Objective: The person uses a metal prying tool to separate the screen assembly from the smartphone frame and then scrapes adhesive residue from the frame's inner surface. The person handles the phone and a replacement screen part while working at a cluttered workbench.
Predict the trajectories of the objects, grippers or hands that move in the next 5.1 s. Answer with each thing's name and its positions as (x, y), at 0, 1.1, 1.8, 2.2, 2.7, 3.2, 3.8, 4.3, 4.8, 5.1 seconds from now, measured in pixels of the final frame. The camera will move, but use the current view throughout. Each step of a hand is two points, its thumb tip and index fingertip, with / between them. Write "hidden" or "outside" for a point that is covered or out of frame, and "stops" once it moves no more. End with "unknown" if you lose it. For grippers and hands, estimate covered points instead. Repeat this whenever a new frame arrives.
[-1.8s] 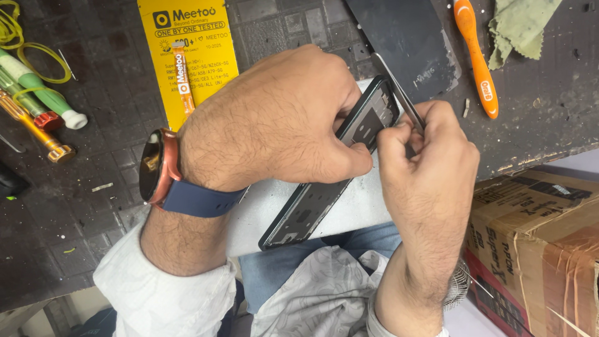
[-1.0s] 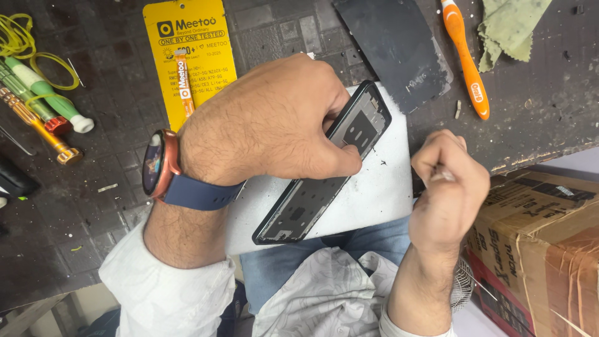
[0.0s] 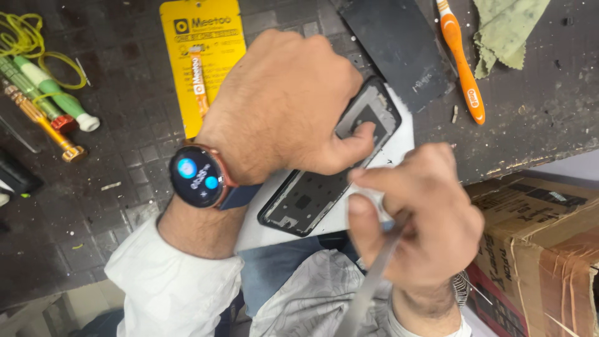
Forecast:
black smartphone frame: (331, 159) (340, 170) (337, 170) (338, 175) (316, 189) (315, 186) stops
metal tweezers: (379, 267) (394, 278) (433, 157) (411, 153) (385, 162) (381, 160) (554, 212) (391, 170) (379, 158) (404, 138)
left hand: (370, 132)/(323, 104) (381, 143)/(335, 110) (371, 143)/(337, 131) (375, 154)/(336, 139) (349, 168)/(306, 152) (347, 164)/(302, 147) (349, 164)/(302, 151) (349, 163)/(307, 150) (351, 169)/(306, 147) (345, 163)/(300, 146)
right hand: (343, 182)/(355, 165) (357, 193)/(378, 165) (413, 142)/(426, 131) (407, 139)/(426, 130) (387, 154)/(401, 151) (387, 156)/(403, 153) (507, 190)/(479, 216) (386, 145)/(395, 143) (383, 149)/(401, 150) (393, 117)/(406, 111)

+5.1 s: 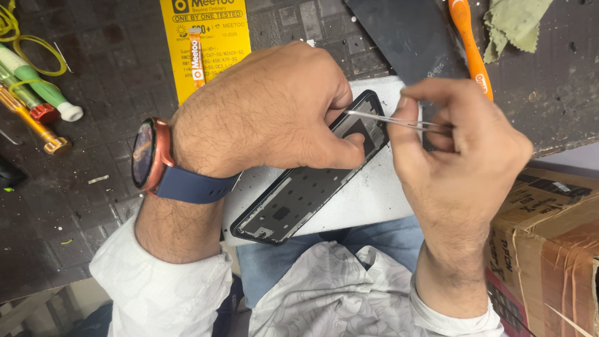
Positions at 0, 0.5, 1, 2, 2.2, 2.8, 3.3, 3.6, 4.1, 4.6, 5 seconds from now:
metal tweezers: (407, 123) (356, 139) (335, 140) (334, 127) (339, 127) (467, 150) (382, 135) (352, 141) (344, 150) stops
left hand: (345, 150)/(299, 132) (353, 160)/(303, 128) (347, 158)/(303, 129) (341, 150)/(299, 126) (342, 150)/(298, 128) (349, 145)/(303, 129) (350, 149)/(307, 128) (345, 156)/(304, 129) stops
right hand: (396, 100)/(410, 94) (381, 102)/(386, 104) (362, 105)/(380, 100) (358, 97)/(381, 91) (357, 102)/(386, 95) (431, 126)/(422, 132) (371, 93)/(384, 86) (367, 110)/(375, 101) (363, 96)/(378, 99) (365, 95)/(376, 95) (364, 104)/(382, 96)

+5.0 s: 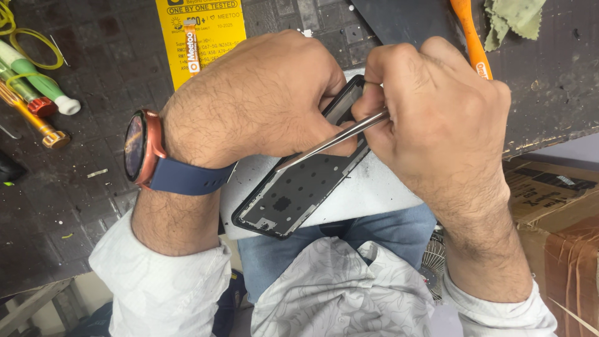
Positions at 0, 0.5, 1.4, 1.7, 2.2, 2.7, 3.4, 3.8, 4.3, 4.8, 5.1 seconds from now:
black smartphone frame: (309, 160) (310, 159) (402, 128) (425, 98) (414, 98) (389, 125) (392, 140) (383, 150) (371, 160) stops
metal tweezers: (346, 134) (383, 127) (472, 158) (459, 178) (588, 151) (557, 156) (556, 175) (545, 193) (537, 223) (536, 225) (535, 216)
left hand: (345, 147)/(308, 118) (348, 140)/(312, 119) (397, 84)/(370, 91) (417, 63)/(402, 68) (341, 113)/(302, 44) (290, 146)/(294, 135) (284, 160)/(283, 144) (281, 164)/(271, 150) (279, 156)/(271, 151) (282, 152)/(272, 157) (279, 152)/(266, 160)
right hand: (364, 91)/(381, 81) (396, 94)/(406, 95) (429, 204)/(414, 170) (424, 187)/(410, 161) (544, 159)/(476, 149) (498, 151)/(470, 163) (504, 165)/(475, 173) (495, 180)/(464, 183) (468, 198)/(450, 188) (467, 201)/(453, 189) (471, 195)/(455, 186)

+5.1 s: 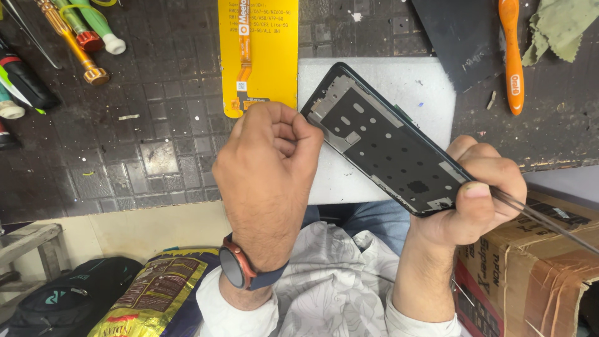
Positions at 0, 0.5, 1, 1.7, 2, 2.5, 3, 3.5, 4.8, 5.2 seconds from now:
black smartphone frame: (385, 141) (406, 139) (403, 146) (402, 149) (394, 160) (390, 175) (343, 127) (314, 93) (312, 102) (308, 100)
metal tweezers: (533, 214) (557, 195) (554, 199) (555, 198) (548, 201) (531, 200) (572, 181) (548, 202) (391, 146) (407, 157)
left hand: (303, 119)/(290, 125) (299, 119)/(290, 118) (308, 134)/(302, 127) (304, 132)/(297, 132) (309, 144)/(297, 132) (408, 198)/(404, 151) (327, 117)/(333, 82) (304, 87)/(328, 40) (336, 126)/(328, 61) (325, 120)/(331, 62)
right hand: (478, 187)/(462, 180) (504, 177)/(479, 183) (506, 181)/(477, 184) (503, 184)/(469, 187) (494, 188)/(461, 188) (471, 186)/(443, 182) (530, 153)/(473, 172) (502, 161)/(460, 178) (385, 150)/(392, 144) (398, 154)/(395, 145)

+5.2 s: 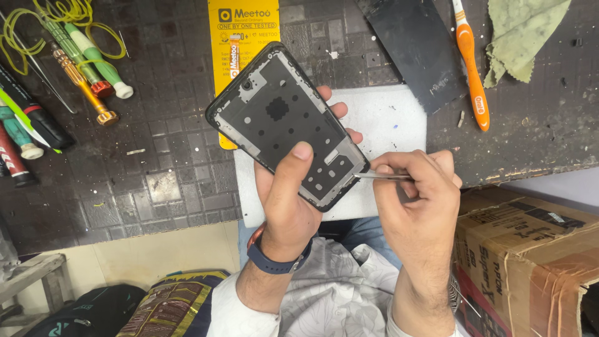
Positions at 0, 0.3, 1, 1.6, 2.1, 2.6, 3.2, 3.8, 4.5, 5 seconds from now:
black smartphone frame: (288, 129) (292, 127) (304, 127) (305, 126) (303, 124) (277, 136) (290, 155) stops
metal tweezers: (388, 176) (392, 177) (364, 183) (366, 176) (431, 168) (510, 171) (448, 157) (435, 152) (446, 119) (449, 146)
left hand: (304, 147)/(308, 92) (305, 145)/(313, 93) (309, 143)/(323, 89) (318, 143)/(320, 88) (319, 140)/(317, 89) (315, 162)/(284, 94) (330, 158)/(305, 116) stops
right hand: (380, 174)/(377, 165) (372, 176)/(377, 166) (364, 173)/(373, 163) (366, 170)/(375, 166) (410, 161)/(416, 168) (490, 189)/(462, 185) (402, 148)/(421, 140) (387, 136)/(404, 134) (394, 121)/(407, 119) (396, 140)/(410, 139)

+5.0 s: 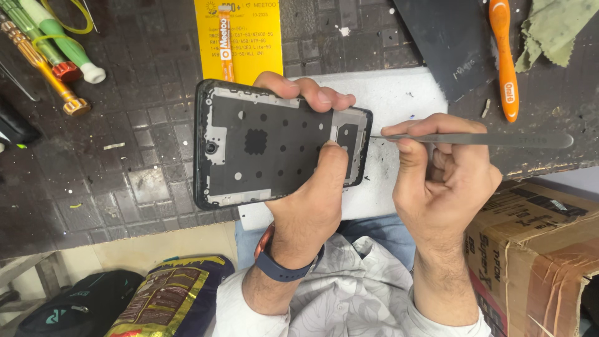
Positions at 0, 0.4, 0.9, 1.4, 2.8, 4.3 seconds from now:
black smartphone frame: (284, 145) (283, 148) (281, 177) (284, 199) (328, 231) (273, 197)
metal tweezers: (468, 139) (500, 133) (397, 155) (388, 140) (381, 133) (351, 156)
left hand: (337, 150)/(304, 105) (335, 153)/(305, 111) (336, 162)/(300, 135) (330, 170)/(298, 157) (356, 182)/(336, 194) (320, 183)/(287, 157)
right hand: (406, 131)/(423, 130) (423, 139)/(433, 135) (375, 158)/(385, 143) (365, 153)/(377, 144) (358, 148)/(367, 150) (355, 160)/(365, 153)

